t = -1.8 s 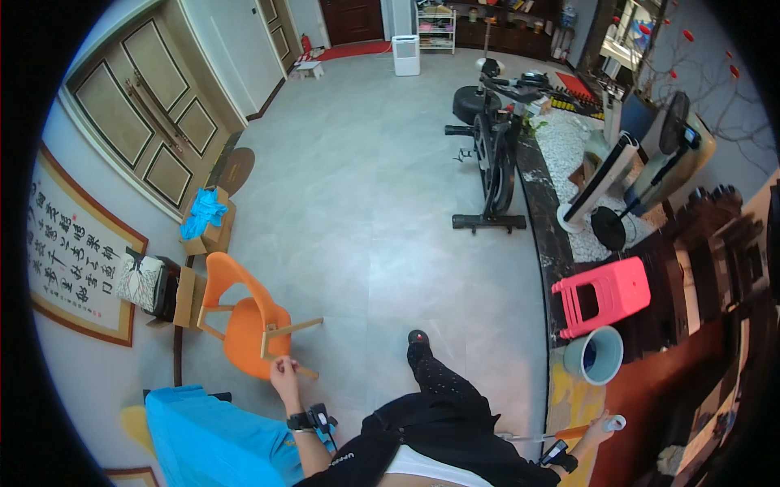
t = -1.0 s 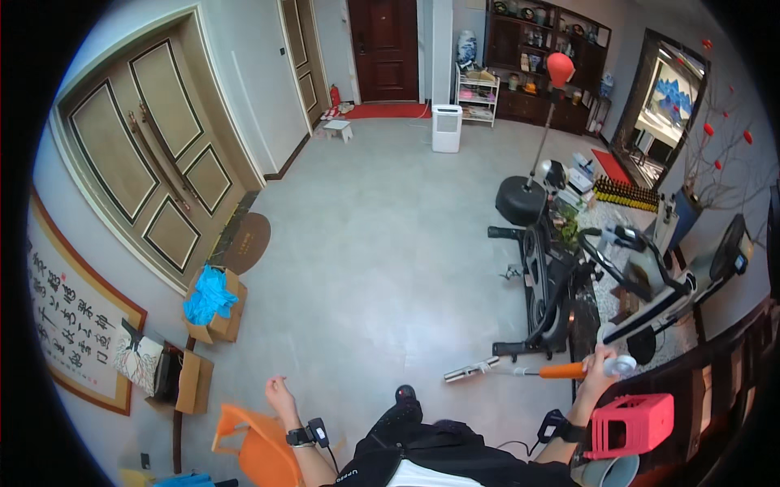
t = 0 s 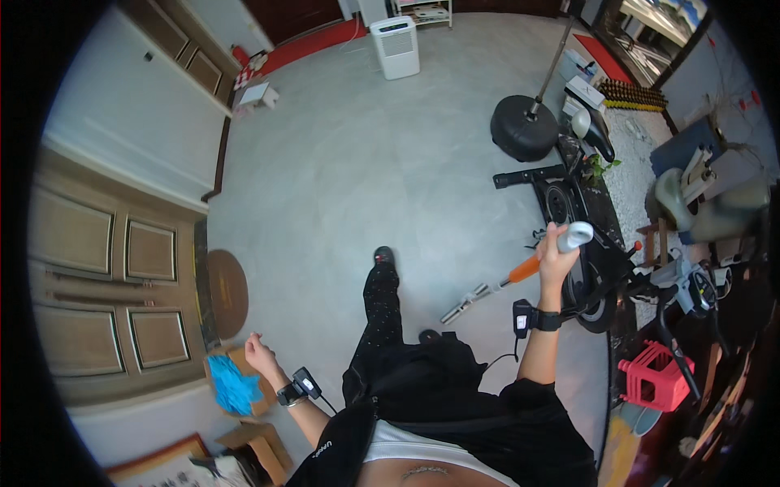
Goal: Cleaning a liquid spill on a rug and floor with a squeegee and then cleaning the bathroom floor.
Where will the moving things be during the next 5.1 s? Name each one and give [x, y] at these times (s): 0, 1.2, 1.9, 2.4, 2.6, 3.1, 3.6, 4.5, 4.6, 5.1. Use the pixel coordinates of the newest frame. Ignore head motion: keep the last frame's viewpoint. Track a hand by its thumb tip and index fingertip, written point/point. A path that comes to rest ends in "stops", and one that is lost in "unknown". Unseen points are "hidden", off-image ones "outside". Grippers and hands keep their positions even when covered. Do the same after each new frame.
floor squeegee with orange grip: [516, 275] [503, 127] [483, 37] [496, 24] [498, 16] [502, 4] outside outside outside outside
left hand: [251, 335]/[260, 339] [324, 35]/[327, 41] outside outside outside outside outside outside outside outside
right hand: [552, 226]/[553, 236] [564, 123]/[553, 128] [517, 26]/[508, 30] [527, 19]/[519, 20] [524, 10]/[518, 12] [526, 1]/[521, 2] [545, 0]/[541, 1] outside outside outside

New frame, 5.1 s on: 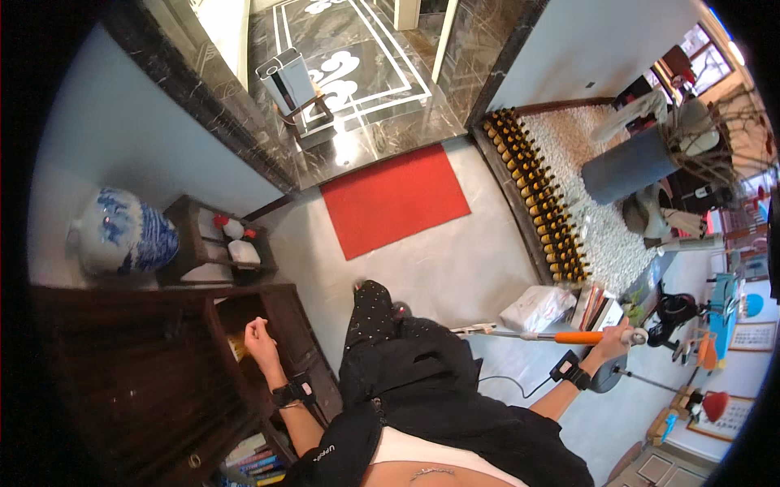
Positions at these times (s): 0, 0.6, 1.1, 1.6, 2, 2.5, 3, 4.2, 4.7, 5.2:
floor squeegee with orange grip: [561, 337] [511, 105] [445, 12] outside outside outside outside outside outside outside
left hand: [259, 319]/[265, 323] [277, 123]/[272, 125] [282, 56]/[279, 59] [286, 0]/[292, 7] outside outside outside outside outside outside
right hand: [628, 319]/[619, 326] [607, 77]/[601, 92] outside/[490, 2] outside outside outside outside outside outside outside

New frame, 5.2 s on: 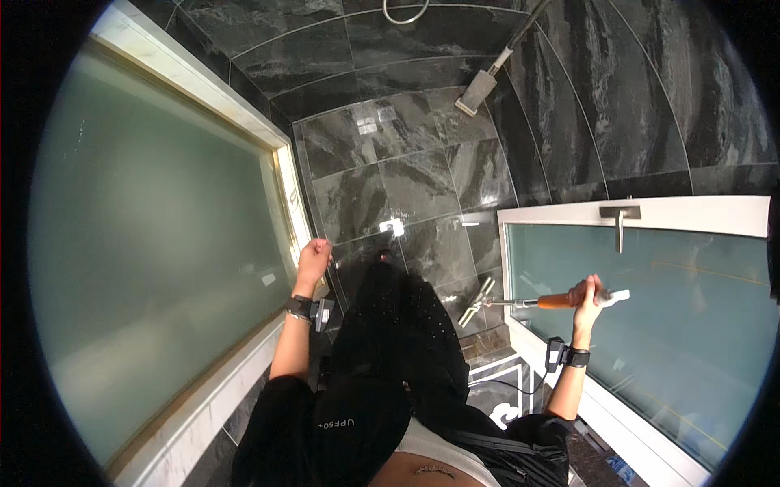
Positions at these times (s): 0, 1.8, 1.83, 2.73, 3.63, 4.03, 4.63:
floor squeegee with orange grip: [544, 302] [454, 201] [455, 196] [455, 175] [485, 204] [498, 196] [506, 232]
left hand: [329, 243]/[329, 247] [338, 228]/[336, 232] [336, 223]/[334, 227] [363, 175]/[361, 179] [413, 201]/[410, 186] [482, 228]/[487, 222] [498, 242]/[492, 235]
right hand: [592, 276]/[587, 291] [460, 265]/[464, 256] [461, 257]/[465, 248] [467, 236]/[474, 225] [499, 267]/[504, 256] [519, 254]/[524, 237] [504, 432]/[503, 428]

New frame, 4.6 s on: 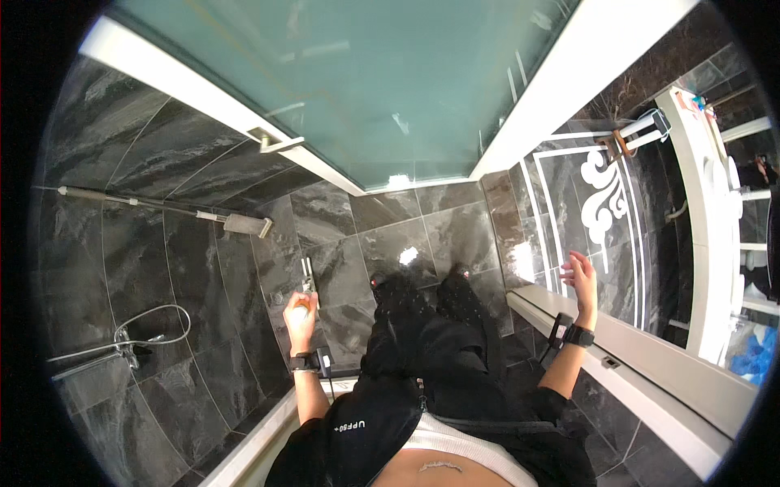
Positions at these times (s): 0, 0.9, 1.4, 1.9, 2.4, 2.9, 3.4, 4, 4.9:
floor squeegee with orange grip: [307, 287] [419, 225] [520, 190] [607, 146] [604, 93] [595, 57] [573, 26] outside outside
left hand: [317, 295]/[310, 302] [429, 221]/[424, 221] [526, 193]/[524, 195] [606, 144]/[607, 147] [610, 97]/[609, 96] [595, 57]/[597, 58] [561, 16]/[560, 14] outside outside
right hand: [573, 257]/[571, 250] [656, 144]/[651, 140] [660, 126]/[655, 125] [665, 104]/[660, 102] [640, 42]/[635, 41] [628, 13]/[625, 12] outside outside outside

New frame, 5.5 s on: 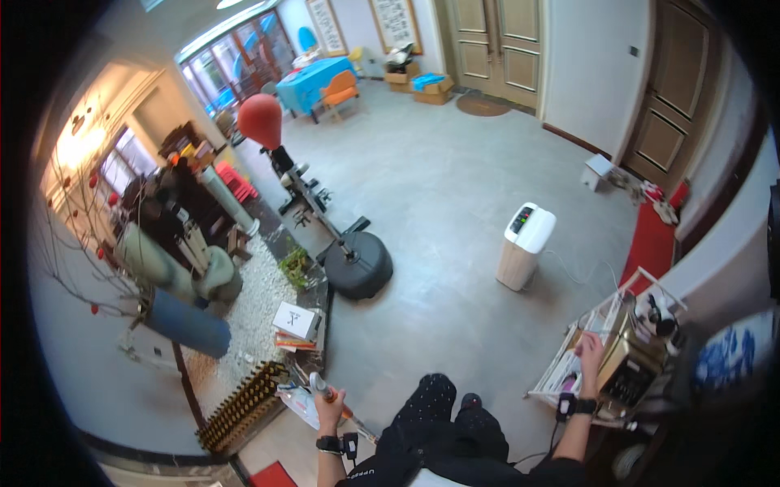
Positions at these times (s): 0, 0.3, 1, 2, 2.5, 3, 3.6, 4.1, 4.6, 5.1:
floor squeegee with orange grip: [346, 413] [353, 351] [367, 256] [370, 149] [372, 116] [347, 119] [317, 110] [300, 116] [282, 116] [264, 122]
left hand: [342, 392]/[334, 399] [355, 334]/[349, 337] [378, 253]/[374, 257] [378, 147]/[375, 150] [368, 116]/[366, 116] [341, 120]/[340, 121] [312, 111]/[313, 111] [292, 117]/[292, 119] [276, 118]/[275, 120] [259, 125]/[257, 125]
right hand: [585, 335]/[583, 334] [503, 269]/[502, 272] [540, 254]/[543, 257] [494, 152]/[497, 155] [416, 97]/[419, 99] [427, 113]/[428, 113] [358, 101]/[360, 102] [319, 100]/[321, 100] [306, 104]/[308, 104] [274, 104]/[274, 105]

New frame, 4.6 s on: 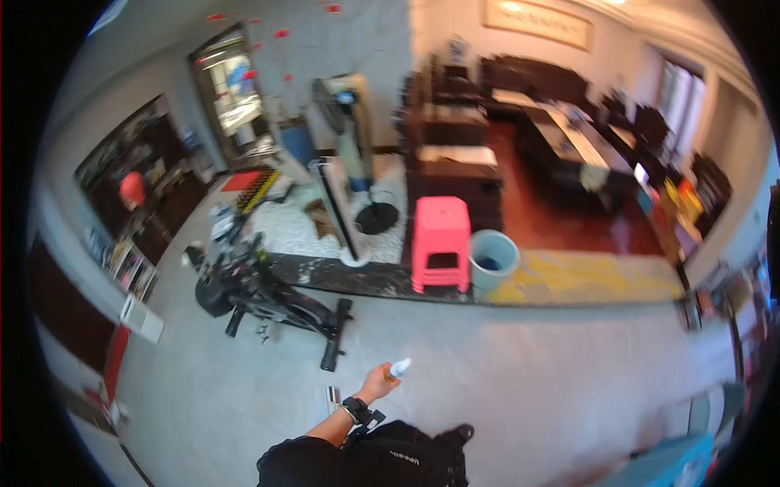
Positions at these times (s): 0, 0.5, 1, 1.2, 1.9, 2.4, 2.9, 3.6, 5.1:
floor squeegee with orange grip: [364, 388] [470, 358] [581, 321] [607, 313] [672, 303] [709, 302] [722, 302] [741, 308] [753, 301]
left hand: [399, 381]/[393, 375] [482, 340]/[477, 335] [584, 301]/[581, 298] [613, 297]/[610, 292] [674, 297]/[672, 293] [709, 299]/[708, 295] [722, 301]/[721, 300] [741, 312]/[742, 310] [752, 300]/[753, 298]
right hand: outside [617, 418]/[617, 417] outside [557, 478]/[552, 480] [703, 383]/[700, 385] [728, 382]/[725, 382] [748, 334]/[745, 334] [752, 327]/[750, 329] [759, 335]/[757, 335]

